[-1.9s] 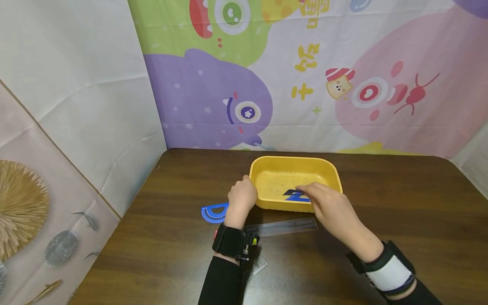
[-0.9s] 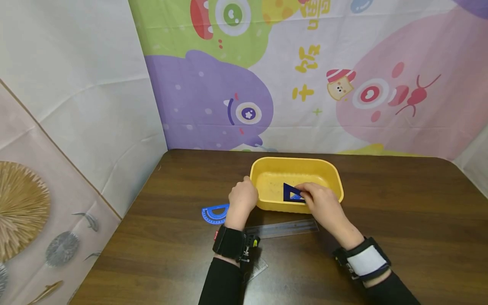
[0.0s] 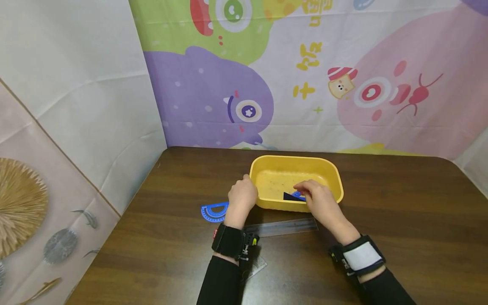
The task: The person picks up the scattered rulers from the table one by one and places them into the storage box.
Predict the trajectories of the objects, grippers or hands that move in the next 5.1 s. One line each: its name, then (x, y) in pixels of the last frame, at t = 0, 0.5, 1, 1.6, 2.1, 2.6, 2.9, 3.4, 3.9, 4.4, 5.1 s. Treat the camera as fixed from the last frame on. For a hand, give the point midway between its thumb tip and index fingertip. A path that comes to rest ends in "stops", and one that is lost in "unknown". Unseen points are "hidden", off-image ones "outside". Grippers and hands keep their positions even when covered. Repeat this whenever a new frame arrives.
blue protractor: (215, 212) (215, 212) (215, 212) (215, 212) (215, 212) (215, 212) (236, 209) (238, 206) (238, 201) stops
left hand: (247, 181) (247, 180) (246, 180) (247, 181) (241, 180) (231, 198) (228, 200) (227, 204) (223, 202) stops
right hand: (294, 188) (303, 182) (323, 177) (332, 179) stops

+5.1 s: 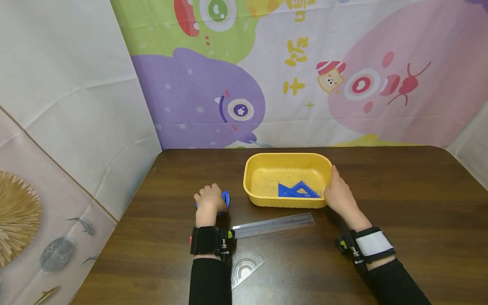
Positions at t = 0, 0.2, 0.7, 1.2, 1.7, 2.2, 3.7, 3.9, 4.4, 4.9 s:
blue protractor: (225, 201) (225, 201) (223, 184) (230, 173) (255, 171) (267, 177) hidden hidden hidden (260, 196)
left hand: (221, 199) (221, 199) (220, 183) (227, 174) (250, 173) (265, 181) (268, 184) (267, 185) (272, 203) (265, 214)

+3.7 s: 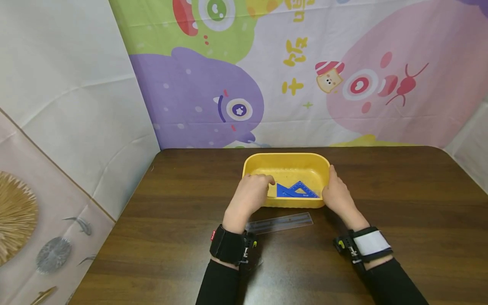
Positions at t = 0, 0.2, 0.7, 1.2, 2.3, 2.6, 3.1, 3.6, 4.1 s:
clear straight ruler: (275, 224) (275, 224) (275, 224) (275, 224) (286, 224) (286, 225) (285, 230) (292, 222) (297, 207)
left hand: (266, 184) (265, 185) (270, 203) (263, 214) (262, 222) (263, 222) (267, 221) (274, 212) (277, 197)

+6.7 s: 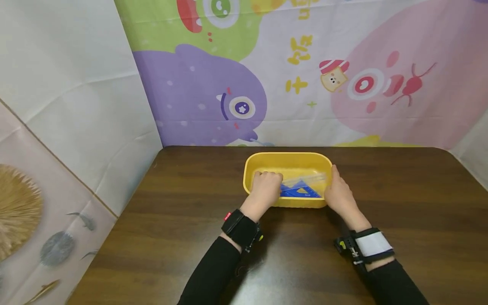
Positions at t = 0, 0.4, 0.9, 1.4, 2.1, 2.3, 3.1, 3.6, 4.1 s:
clear protractor: (255, 264) (255, 264) (255, 264) (255, 264) (255, 264) (263, 265) (261, 260) (262, 258) (274, 216)
left hand: (276, 185) (277, 182) (276, 181) (264, 195) (252, 255) (250, 258) (246, 255) (252, 250) (262, 214)

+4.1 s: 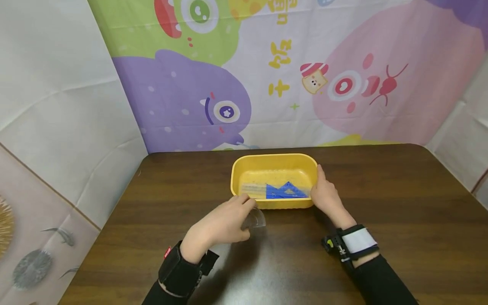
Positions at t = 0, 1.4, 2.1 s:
clear protractor: (254, 219) (276, 187) hidden
left hand: (249, 217) (271, 184) unknown

